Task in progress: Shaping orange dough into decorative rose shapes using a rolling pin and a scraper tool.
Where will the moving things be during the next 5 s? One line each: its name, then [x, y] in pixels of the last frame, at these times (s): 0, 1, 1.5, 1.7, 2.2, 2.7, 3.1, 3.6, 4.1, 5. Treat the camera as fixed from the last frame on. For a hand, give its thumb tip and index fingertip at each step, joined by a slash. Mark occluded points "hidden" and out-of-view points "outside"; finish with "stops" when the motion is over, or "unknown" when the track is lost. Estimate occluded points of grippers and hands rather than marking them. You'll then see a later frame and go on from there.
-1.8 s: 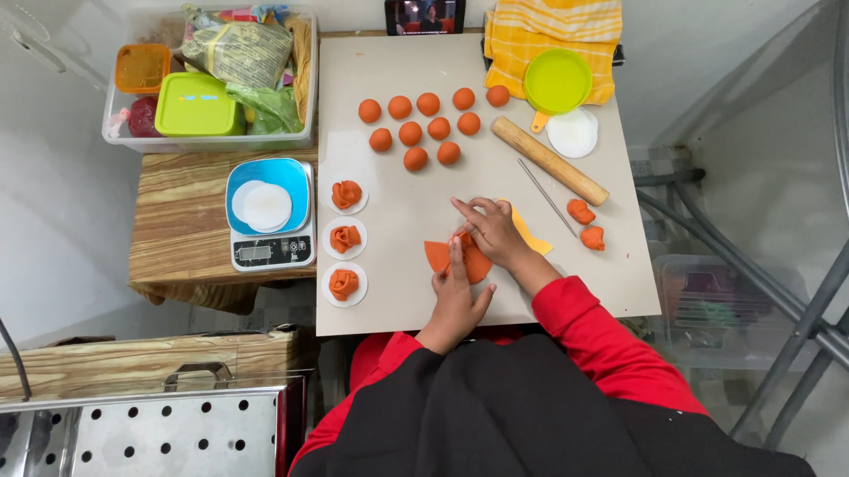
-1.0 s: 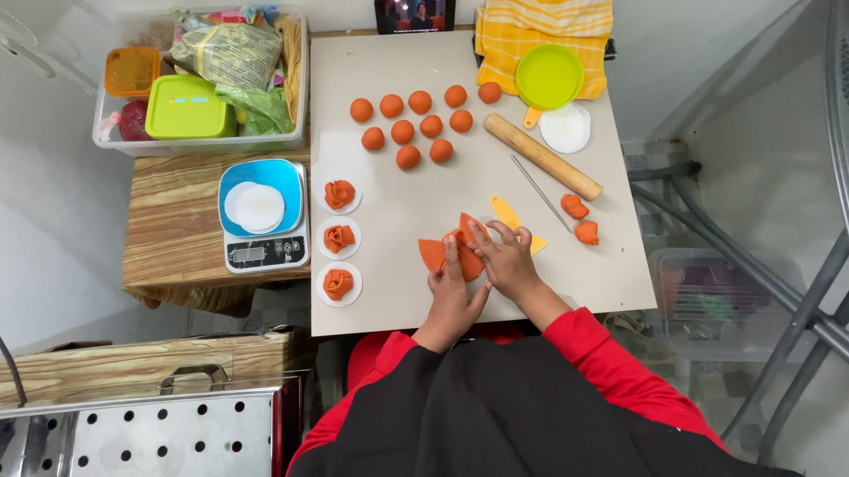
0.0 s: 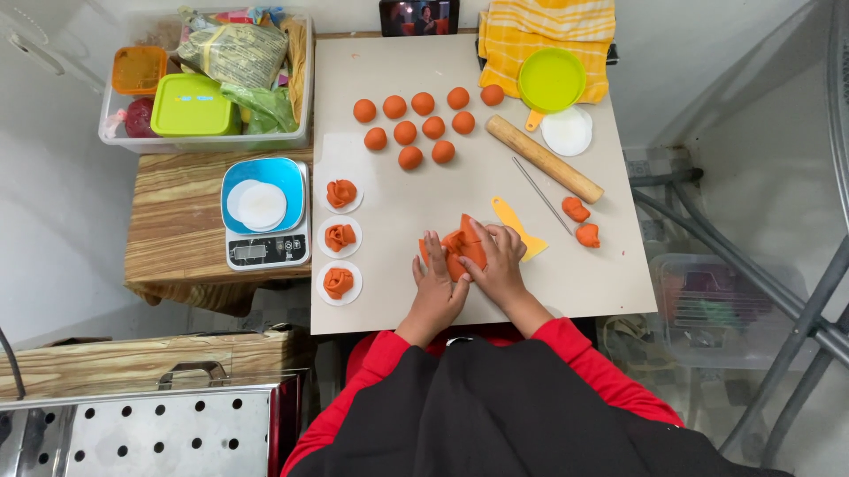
left hand: [467, 276]/[435, 234] [474, 299]/[456, 248] [467, 283]/[445, 237] [471, 285]/[452, 237] [459, 274]/[438, 227] [458, 267]/[433, 224] [452, 268]/[435, 226] stops

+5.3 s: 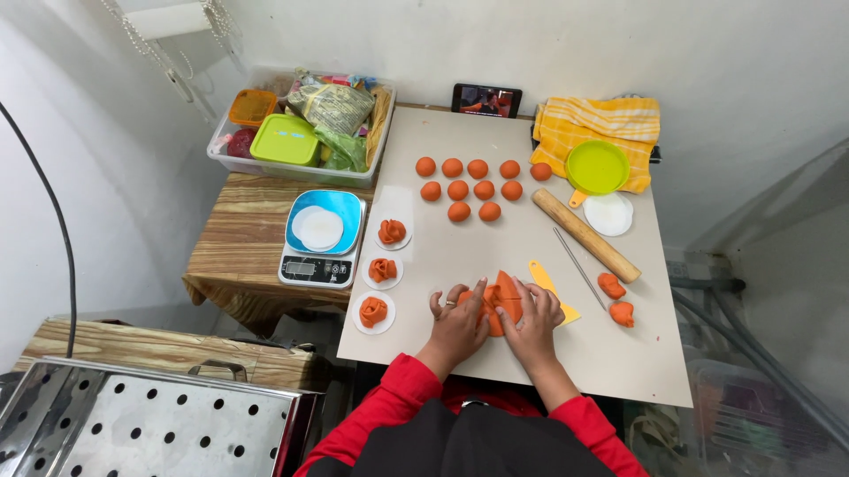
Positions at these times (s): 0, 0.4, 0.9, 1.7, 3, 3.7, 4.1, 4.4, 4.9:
left hand: [484, 316]/[483, 281] [485, 318]/[487, 284] [485, 319]/[489, 285] [486, 321]/[492, 290] [486, 316]/[484, 299] [484, 314]/[482, 295] [485, 313]/[480, 287] [498, 303]/[496, 288] [495, 302]/[496, 295]
right hand: [498, 308]/[514, 280] [498, 307]/[514, 279] [498, 308]/[514, 280] [498, 307]/[515, 279] [513, 303]/[515, 287] [524, 286]/[517, 272] [529, 296]/[530, 290] [527, 309]/[527, 306] [525, 307]/[528, 305]

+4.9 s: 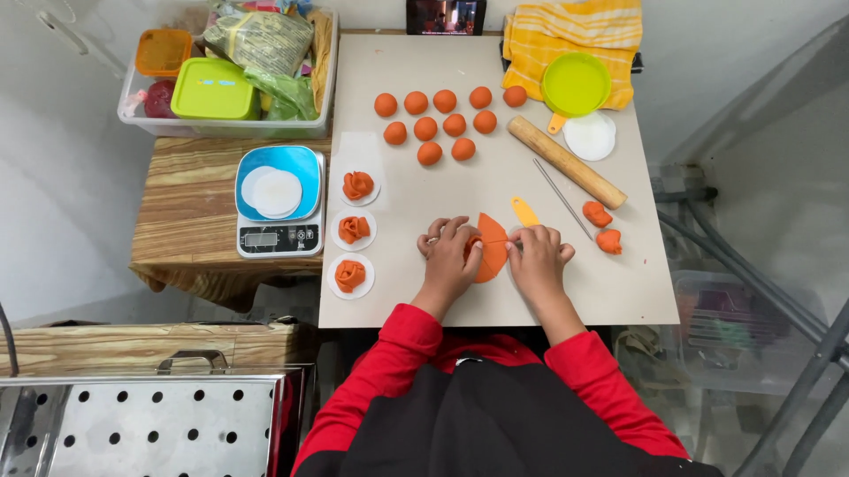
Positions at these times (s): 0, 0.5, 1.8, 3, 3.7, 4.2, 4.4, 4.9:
orange dough sheet with rose petals: [487, 246] [485, 249] [473, 248] stops
left hand: [477, 246]/[478, 239] [469, 243]/[475, 235] [471, 258]/[469, 256] [466, 258]/[468, 270] [473, 260]/[472, 271] [461, 258]/[463, 254] [459, 256]/[461, 252] [459, 251]/[458, 248]
right hand: [509, 247]/[512, 244] [504, 244]/[507, 248] [481, 226]/[481, 210] [473, 227]/[463, 219] [468, 232]/[465, 216] [472, 223]/[468, 213] [486, 224]/[479, 220] [478, 246]/[478, 242]

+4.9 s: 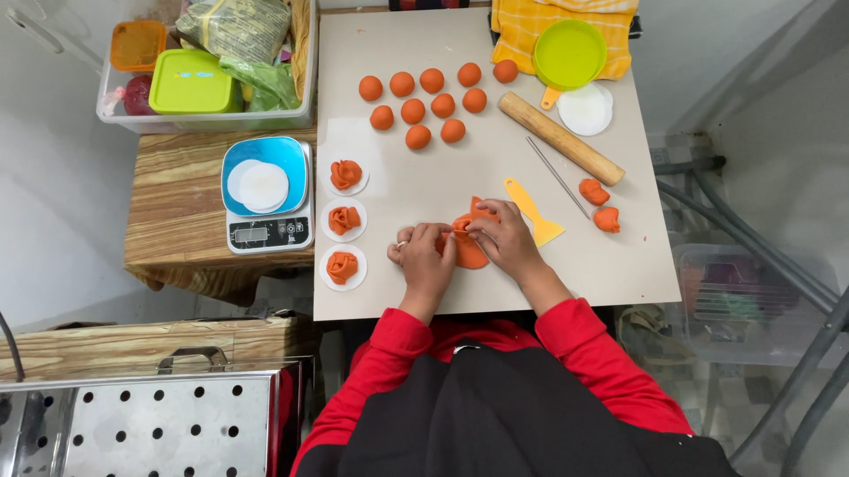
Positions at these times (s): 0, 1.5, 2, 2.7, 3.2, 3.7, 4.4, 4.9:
left hand: [452, 237]/[450, 234] [452, 240]/[455, 229] [453, 240]/[458, 233] [451, 241]/[456, 233] [431, 244]/[426, 228] [430, 232]/[428, 226] [427, 228]/[426, 227] [441, 229]/[433, 212]
right hand: [471, 231]/[471, 227] [475, 228]/[475, 227] [470, 232]/[471, 230] [483, 226]/[484, 223] [491, 217]/[494, 218] stops

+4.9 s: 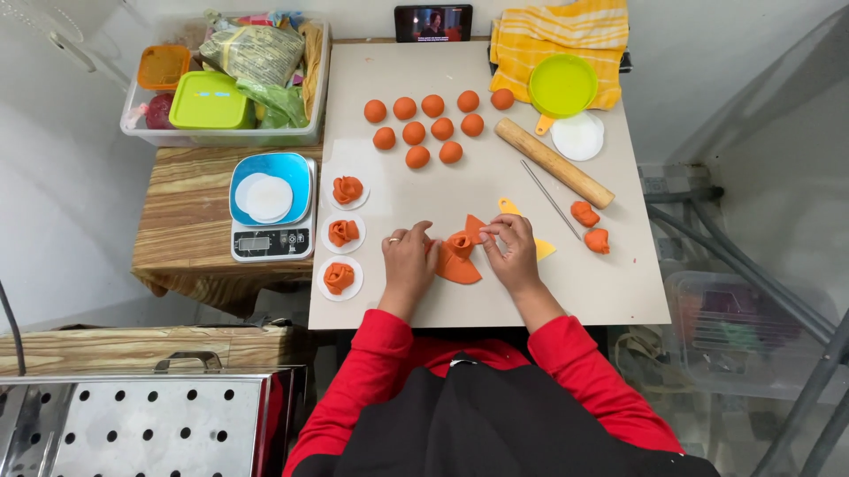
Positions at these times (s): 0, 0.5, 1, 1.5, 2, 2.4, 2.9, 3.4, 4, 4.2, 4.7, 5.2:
left hand: [436, 243]/[429, 227] [433, 243]/[428, 222] [423, 250]/[423, 223] [438, 260]/[432, 257] [435, 252]/[435, 241] [445, 252]/[446, 237] [451, 259]/[452, 248] [459, 264]/[460, 251] [469, 268]/[471, 257] [468, 270]/[470, 259] [461, 269]/[442, 234] [465, 270]/[445, 233]
right hand: [481, 233]/[482, 233] [471, 241]/[472, 230] [443, 249]/[441, 246] [436, 246]/[443, 245] [445, 229]/[448, 230] [454, 223]/[457, 224] [457, 222]/[461, 229] [445, 224]/[451, 225] [445, 233]/[444, 228] [449, 237]/[443, 227] [445, 211]/[444, 203] [473, 262]/[476, 252]

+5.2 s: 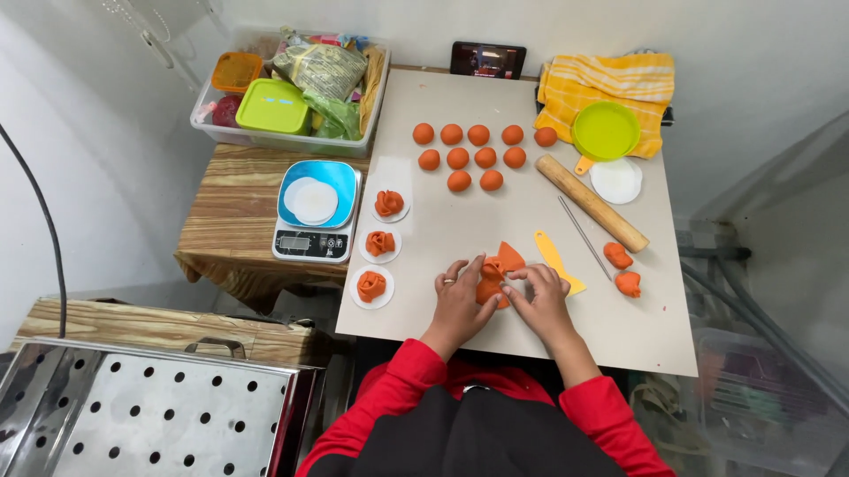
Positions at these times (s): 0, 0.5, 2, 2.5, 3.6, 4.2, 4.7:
left hand: [499, 296]/[483, 257] [493, 295]/[479, 259] [485, 284]/[471, 257] [495, 239]/[497, 237] [503, 243]/[500, 240] [503, 243]/[502, 244] [507, 251]/[510, 245]
right hand: [505, 289]/[510, 279] [503, 287]/[508, 284] [508, 252]/[509, 245] [509, 253]/[511, 247] [511, 252]/[510, 243] [512, 250]/[512, 240] [510, 251]/[512, 253]

